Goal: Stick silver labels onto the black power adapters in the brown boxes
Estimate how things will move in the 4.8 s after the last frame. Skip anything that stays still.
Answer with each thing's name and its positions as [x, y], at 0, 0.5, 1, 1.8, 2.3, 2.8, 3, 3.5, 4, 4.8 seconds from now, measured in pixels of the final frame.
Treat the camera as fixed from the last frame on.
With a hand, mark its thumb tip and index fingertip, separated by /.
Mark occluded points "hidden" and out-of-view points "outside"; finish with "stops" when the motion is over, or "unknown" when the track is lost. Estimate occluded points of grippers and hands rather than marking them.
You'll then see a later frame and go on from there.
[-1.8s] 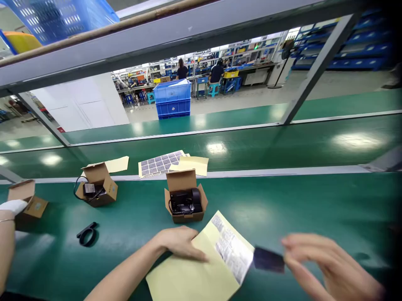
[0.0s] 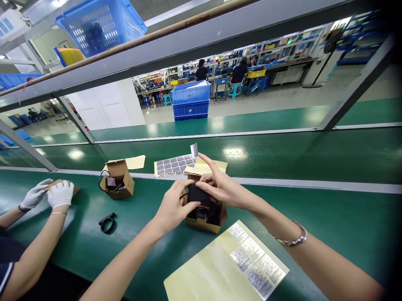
yellow backing sheet with silver labels: [225, 268] [225, 268] [225, 268] [225, 268] [225, 268] [225, 268] [225, 268] [225, 268] [229, 281] [235, 300]
brown cardboard box: [206, 209] [206, 209] [206, 209] [206, 209] [206, 209] [180, 207] [173, 206] [196, 220] [128, 192] [106, 192]
brown cardboard box: hidden hidden hidden hidden hidden [295, 246] [271, 218] [257, 205] stops
black power adapter: [199, 196] [197, 203] [200, 207] [202, 205] [205, 205] hidden hidden hidden [132, 196] [102, 192]
silver label: [194, 150] [217, 207] [206, 209] [205, 208] [207, 207] hidden hidden hidden hidden hidden
left hand: [199, 203]/[196, 183] [201, 215]/[199, 196] [204, 221]/[202, 200] [203, 219]/[203, 198] [203, 216]/[203, 199] unknown
right hand: [198, 182]/[197, 154] [222, 193]/[224, 200] [211, 200]/[212, 208] [205, 197]/[202, 201] [212, 202]/[204, 203] [310, 280]/[306, 246] [281, 240]/[279, 219] [190, 238]/[196, 200] [138, 208]/[142, 179] outside/[261, 278]

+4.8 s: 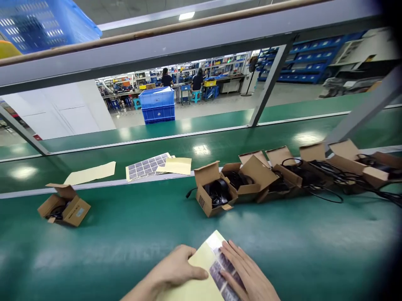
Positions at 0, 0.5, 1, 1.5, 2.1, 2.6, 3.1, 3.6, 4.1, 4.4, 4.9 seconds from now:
yellow backing sheet with silver labels: [200, 276] [206, 291] [211, 282] [197, 257] [186, 252] stops
brown cardboard box: [212, 191] [212, 191] [212, 191] [211, 192] [182, 195] stops
black power adapter: [215, 191] [215, 191] [215, 191] [213, 195] [175, 190] [168, 181] [179, 171] [178, 168] [174, 186] [186, 201] [186, 204]
silver label: hidden hidden hidden [227, 162] [203, 171] [199, 158] [183, 146] [183, 140] [199, 170] [186, 197] [184, 200]
left hand: [207, 282]/[204, 266] [206, 288]/[206, 273] [214, 256]/[198, 256] [197, 225]/[193, 222] [174, 183]/[170, 185] [172, 174]/[171, 177] [178, 175]/[176, 168] [177, 179]/[176, 160] [175, 195]/[170, 177] [188, 213]/[180, 190] [190, 216]/[179, 191]
right hand: [225, 270]/[219, 250] [224, 266]/[222, 270] [229, 274]/[220, 267] [229, 190]/[231, 170] [202, 197]/[203, 175] [194, 186]/[198, 163] [183, 166]/[188, 147] [184, 160]/[186, 141] [205, 162]/[206, 163] [190, 187]/[192, 194] [188, 189]/[190, 196]

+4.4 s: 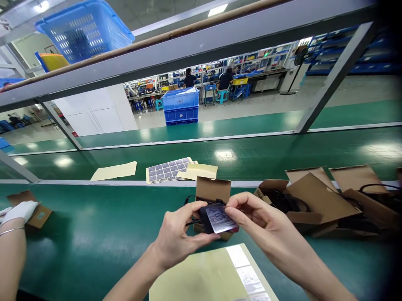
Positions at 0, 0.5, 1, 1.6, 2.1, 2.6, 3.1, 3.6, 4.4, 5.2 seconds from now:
yellow backing sheet with silver labels: [210, 278] [210, 278] [210, 278] [210, 278] [210, 278] [210, 278] outside outside outside [190, 263]
brown cardboard box: [214, 207] [214, 207] [214, 207] [214, 207] [202, 207] [102, 198] [30, 207] stops
brown cardboard box: [294, 205] [294, 205] [294, 205] [294, 205] [293, 202] [175, 190] [163, 195] [163, 195] [163, 195] [158, 192]
black power adapter: [215, 218] [215, 221] [217, 224] [228, 220] [207, 211] hidden hidden hidden hidden hidden
black power adapter: hidden hidden hidden hidden hidden [172, 193] [163, 196] [163, 196] [163, 196] [157, 197]
silver label: [220, 219] [217, 222] [218, 224] [229, 220] [208, 210] hidden hidden hidden hidden hidden
left hand: [221, 238]/[211, 206] [223, 243]/[209, 208] [223, 243]/[211, 209] [226, 239]/[222, 209] [202, 216]/[205, 206] [113, 196]/[114, 199] outside/[231, 277] [250, 289]/[247, 281] [221, 274]/[233, 278] [182, 206]/[182, 207]
right hand: [227, 207]/[227, 215] [223, 209]/[224, 217] [217, 210]/[217, 205] [214, 224]/[214, 220] [259, 200]/[267, 201] [174, 208]/[176, 199] [250, 291]/[245, 260] [251, 269]/[244, 266] [232, 268]/[230, 275] unknown

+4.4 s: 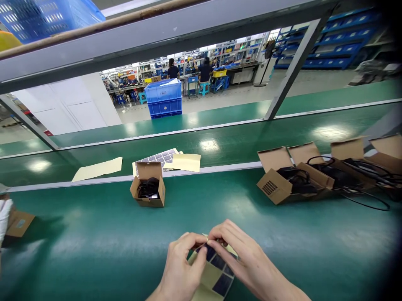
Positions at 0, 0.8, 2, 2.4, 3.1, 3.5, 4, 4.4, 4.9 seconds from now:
yellow backing sheet with silver labels: [210, 276] [188, 248] stops
brown cardboard box: [148, 187] [144, 185] [159, 185] stops
black power adapter: [148, 188] [144, 189] [148, 162] [156, 165] [145, 174] [153, 182] [156, 187] stops
silver label: hidden hidden [165, 159] [161, 135] [157, 140] [170, 177] [162, 187] stops
left hand: [203, 247]/[213, 248] [168, 195]/[169, 196] [144, 160]/[147, 159] [155, 159]/[156, 156] [147, 184]/[150, 170] [154, 192]/[153, 175] [159, 201]/[157, 183] stops

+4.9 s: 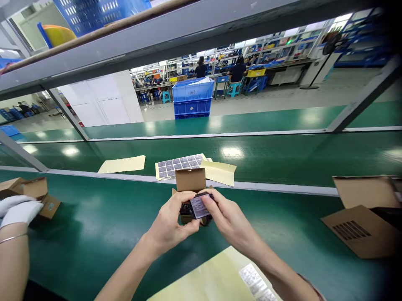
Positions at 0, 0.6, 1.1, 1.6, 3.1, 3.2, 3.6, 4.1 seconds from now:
yellow backing sheet with silver labels: [217, 280] [217, 280] [217, 280] [233, 294] [236, 300] [247, 294] [229, 280] [229, 280]
brown cardboard box: [192, 196] [189, 197] [106, 193] stops
brown cardboard box: [361, 222] [393, 209] [255, 193] [187, 195] stops
black power adapter: [200, 206] [182, 200] [95, 196] stops
black power adapter: hidden hidden [254, 195] [187, 197] [187, 197] [187, 197] [189, 189] [189, 182]
silver label: [200, 206] [182, 199] hidden hidden hidden hidden hidden hidden
silver label: hidden hidden hidden hidden outside [278, 282] [241, 181] [197, 149]
left hand: [194, 217]/[195, 196] [176, 205]/[180, 200] [174, 223]/[171, 213] [241, 276]/[228, 261] [246, 261]/[235, 262] [242, 252]/[231, 249] [185, 182]/[189, 179] [190, 187]/[186, 181]
right hand: [200, 198]/[195, 200] [354, 208]/[347, 204] [244, 198]/[241, 201] [261, 294]/[259, 274] outside unknown

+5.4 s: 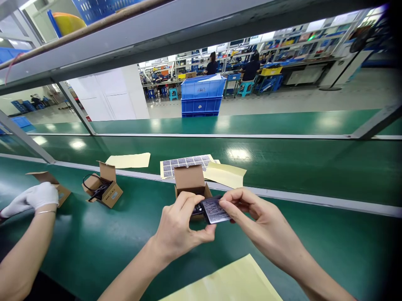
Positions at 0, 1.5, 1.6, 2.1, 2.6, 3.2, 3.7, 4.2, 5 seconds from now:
yellow backing sheet with silver labels: [226, 284] [226, 284] [226, 284] [226, 284] outside outside outside [243, 284] [228, 276]
brown cardboard box: [192, 192] [189, 189] [180, 191] [121, 188] stops
brown cardboard box: outside outside outside [321, 212] [168, 194] stops
black power adapter: [210, 209] [210, 199] [195, 200] [125, 200] [125, 200] [125, 200] [125, 200] [125, 200] hidden
black power adapter: hidden hidden hidden hidden [167, 196] [167, 196] [167, 196] [167, 196] [184, 180]
silver label: [215, 210] [213, 199] [197, 199] [125, 199] [125, 199] [125, 199] [125, 199] [125, 199] hidden
silver label: hidden outside outside outside outside outside outside [254, 237] [231, 154]
left hand: [206, 221]/[206, 200] [197, 204]/[200, 195] [181, 202]/[185, 192] [182, 227]/[181, 214] [250, 293]/[244, 266] outside/[259, 281] [246, 299]/[247, 286] [243, 280]/[226, 266] [176, 173]/[178, 177]
right hand: [221, 200]/[222, 208] [316, 205]/[292, 200] outside/[396, 221] [290, 211]/[299, 211] outside outside outside unknown

